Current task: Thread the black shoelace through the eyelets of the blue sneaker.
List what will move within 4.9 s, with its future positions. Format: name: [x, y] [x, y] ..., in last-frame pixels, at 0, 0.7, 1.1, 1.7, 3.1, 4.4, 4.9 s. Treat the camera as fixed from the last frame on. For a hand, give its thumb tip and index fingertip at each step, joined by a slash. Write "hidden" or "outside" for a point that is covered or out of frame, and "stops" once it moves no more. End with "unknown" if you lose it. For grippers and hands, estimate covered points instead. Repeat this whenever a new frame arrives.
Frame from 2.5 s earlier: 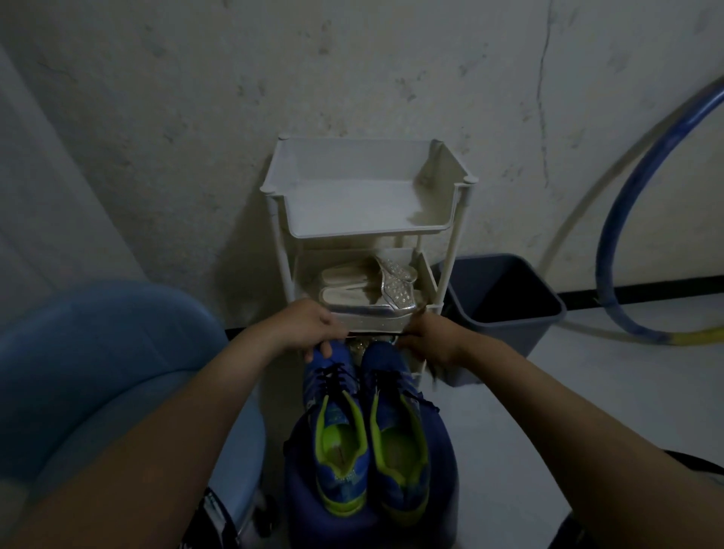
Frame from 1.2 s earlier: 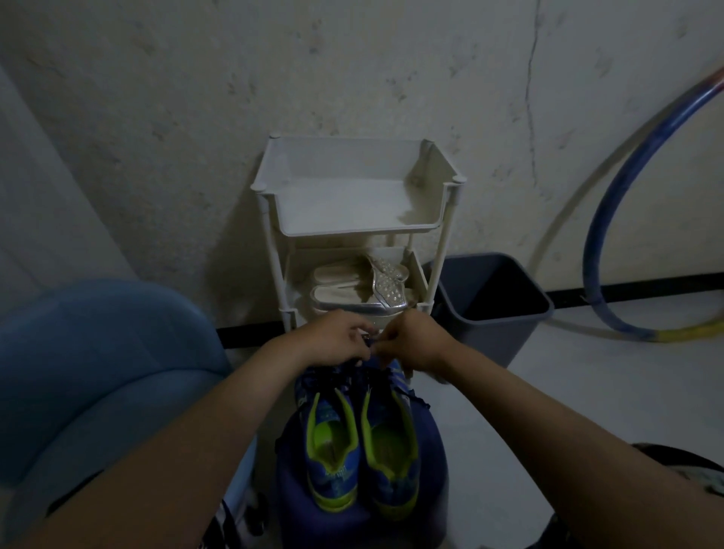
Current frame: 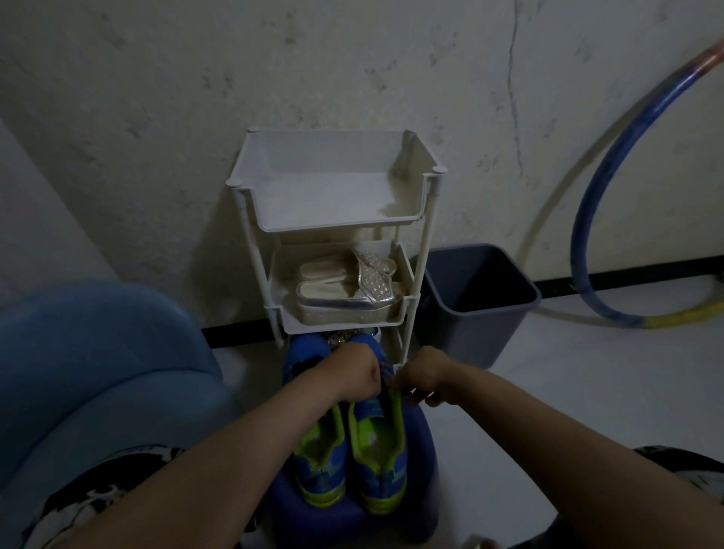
black shoelace: [386, 381] [388, 379] [399, 356] [400, 335] [407, 374] [398, 336] [386, 333]
left hand: [372, 384]/[364, 392] [380, 392]/[379, 386] [404, 363]/[394, 371] [397, 306]/[399, 317] [381, 357]/[381, 366] [401, 354]/[395, 357] [395, 315]/[392, 311]
right hand: [397, 386]/[402, 387] [395, 387]/[399, 391] [409, 330]/[404, 341] [392, 359]/[396, 369] [427, 362]/[436, 384] [400, 322]/[399, 307] [380, 345]/[379, 337]

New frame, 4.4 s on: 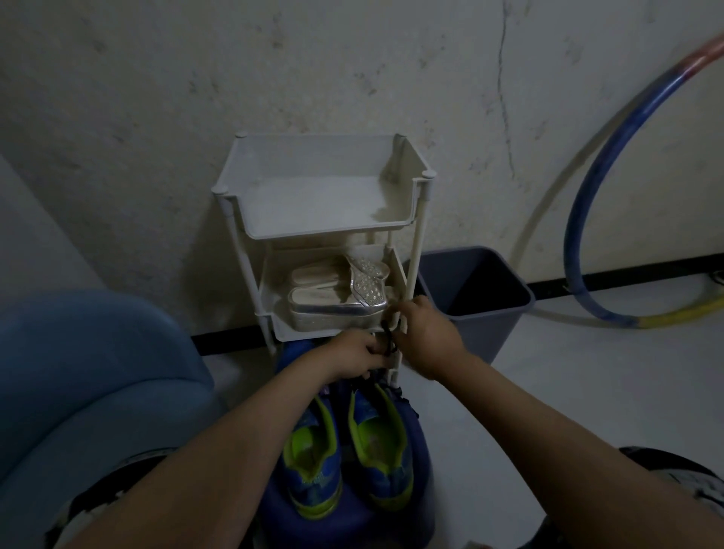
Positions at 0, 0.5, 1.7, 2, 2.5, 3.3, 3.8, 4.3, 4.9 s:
black shoelace: [390, 342] [378, 340] [367, 332] [346, 318] [357, 327] [357, 364] [362, 386] [356, 384] [348, 387]
left hand: [394, 361]/[387, 364] [387, 321]/[384, 317] [369, 384]/[363, 391] [342, 311]/[362, 306] [340, 323]/[342, 332] [352, 347]/[340, 356] [365, 407]/[335, 404] [342, 404]/[334, 399] [339, 400]/[340, 399]
right hand: [393, 328]/[391, 313] [372, 352]/[371, 344] [368, 274]/[353, 285] [354, 305]/[356, 329] [365, 324]/[369, 331] [358, 356]/[350, 356] [365, 378]/[362, 377] [361, 391]/[364, 387] [355, 389]/[366, 397]

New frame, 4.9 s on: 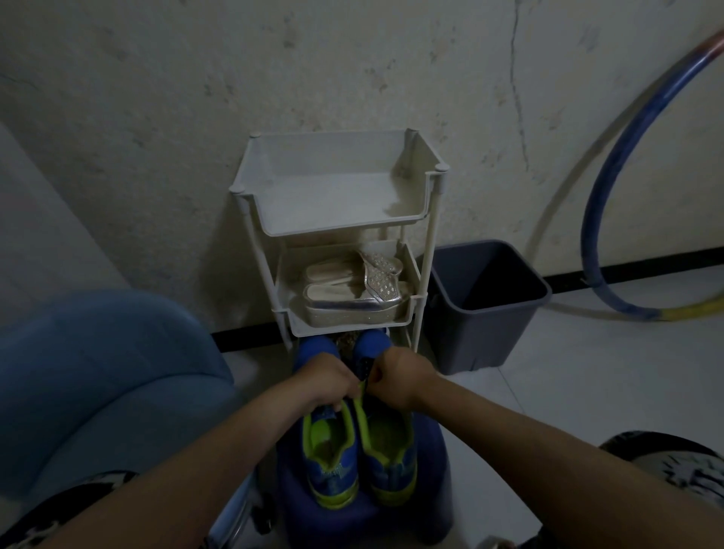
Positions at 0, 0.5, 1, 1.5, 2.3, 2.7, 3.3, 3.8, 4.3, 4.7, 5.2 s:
black shoelace: [364, 380] [362, 378] [353, 367] [346, 325] [339, 320] [367, 314] [376, 334] [383, 374] [394, 378] [395, 376] [408, 367]
left hand: [356, 394]/[357, 392] [351, 384]/[352, 392] [333, 354]/[336, 361] [353, 360]/[359, 363] [320, 274]/[338, 285] [363, 315]/[360, 339] [372, 347]/[379, 325] [376, 374]/[374, 385] [385, 384]/[378, 394] [388, 386]/[377, 398] [390, 387]/[388, 371]
right hand: [371, 382]/[382, 391] [365, 389]/[368, 383] [361, 372]/[360, 369] [346, 323]/[353, 333] [339, 333]/[340, 343] [368, 329]/[367, 270] [384, 347]/[388, 361] [388, 393]/[411, 395] [403, 387]/[413, 392] [393, 384]/[408, 394] [431, 346]/[426, 356]

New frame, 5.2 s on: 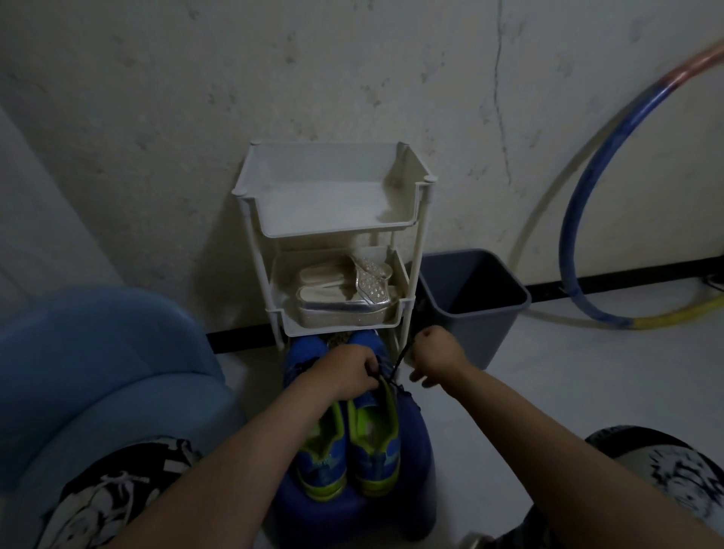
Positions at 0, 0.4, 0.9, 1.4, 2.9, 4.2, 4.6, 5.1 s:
black shoelace: [396, 364] [390, 323] [383, 337] [407, 391] [382, 330] [356, 335] [354, 339] [353, 343]
left hand: [378, 383]/[377, 368] [398, 342]/[390, 360] [369, 356]/[375, 342] [373, 370]/[377, 362] [385, 324]/[382, 338] [322, 321]/[301, 339] [351, 340]/[339, 352] [352, 330]/[340, 351]
right hand: [417, 345]/[413, 354] [407, 297]/[401, 305] [385, 343]/[384, 367] [429, 386]/[436, 370] [380, 334]/[389, 309] [397, 336]/[387, 338] [369, 353]/[344, 352] [355, 343]/[348, 353]

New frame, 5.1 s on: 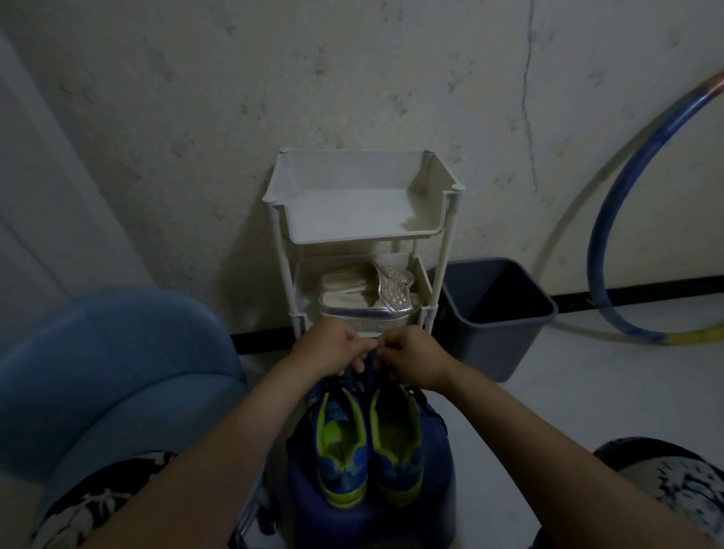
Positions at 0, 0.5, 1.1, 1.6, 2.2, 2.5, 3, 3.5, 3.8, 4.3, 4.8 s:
black shoelace: [377, 351] [383, 381] [379, 382] [377, 382] [375, 378] [361, 372] [369, 353] [352, 364] [371, 375] [388, 376] [395, 379]
left hand: [376, 338]/[364, 359] [382, 401]/[362, 408] [363, 392]/[363, 395] [372, 395]/[363, 399] [363, 389]/[364, 396] [336, 349]/[337, 358] [373, 383]/[373, 376] [331, 322]/[342, 336] [364, 366]/[356, 383] [327, 372]/[326, 372] [359, 397]/[352, 408]
right hand: [378, 351]/[372, 361] [390, 380]/[389, 379] [385, 386]/[398, 387] [380, 392]/[391, 399] [378, 397]/[381, 393] [378, 377]/[376, 369] [362, 348]/[370, 362] [403, 375]/[376, 374] [392, 393]/[371, 379] [410, 385]/[404, 372] [423, 392]/[424, 393]

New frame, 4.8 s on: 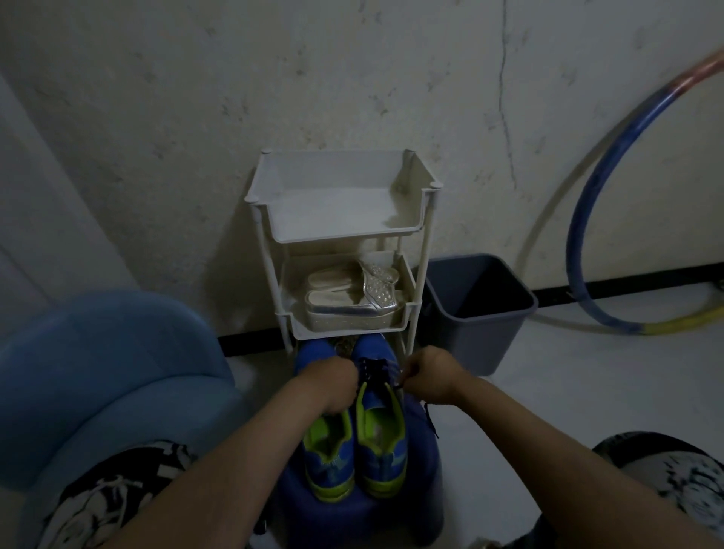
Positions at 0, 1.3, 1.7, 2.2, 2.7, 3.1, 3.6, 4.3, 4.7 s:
left hand: [345, 391]/[338, 402] [360, 379]/[360, 382] [354, 379]/[360, 384] [361, 378]/[362, 385] [357, 376]/[354, 381] [349, 374]/[358, 375] [357, 372]/[357, 371] [357, 361]/[362, 363] [360, 361]/[358, 361]
right hand: [408, 385]/[409, 386] [387, 381]/[393, 379] [393, 377]/[389, 377] [388, 375]/[388, 381] [386, 380]/[390, 383] [393, 373]/[385, 370] [377, 371]/[384, 373] [388, 367]/[387, 367] [388, 364]/[393, 369]

